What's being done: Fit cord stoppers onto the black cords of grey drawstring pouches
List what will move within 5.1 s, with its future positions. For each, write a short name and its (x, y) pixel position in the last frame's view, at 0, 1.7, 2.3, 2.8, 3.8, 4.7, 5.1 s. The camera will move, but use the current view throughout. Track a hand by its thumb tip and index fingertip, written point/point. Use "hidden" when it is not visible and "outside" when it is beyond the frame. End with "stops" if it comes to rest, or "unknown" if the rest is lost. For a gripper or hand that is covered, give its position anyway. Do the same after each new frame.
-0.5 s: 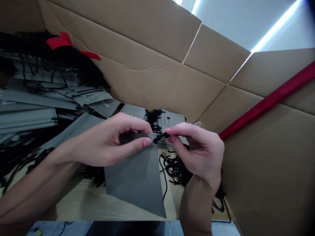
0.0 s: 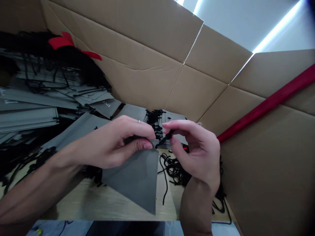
grey drawstring pouch with black cord: (133, 174) (117, 203) (124, 201) (120, 195) (128, 211) (130, 228) (135, 175)
right hand: (169, 137)/(164, 128) (161, 154)/(158, 151) (166, 138)/(156, 143) (157, 151)/(153, 149) (154, 152)/(147, 150) (159, 167)/(154, 163) (168, 135)/(166, 131)

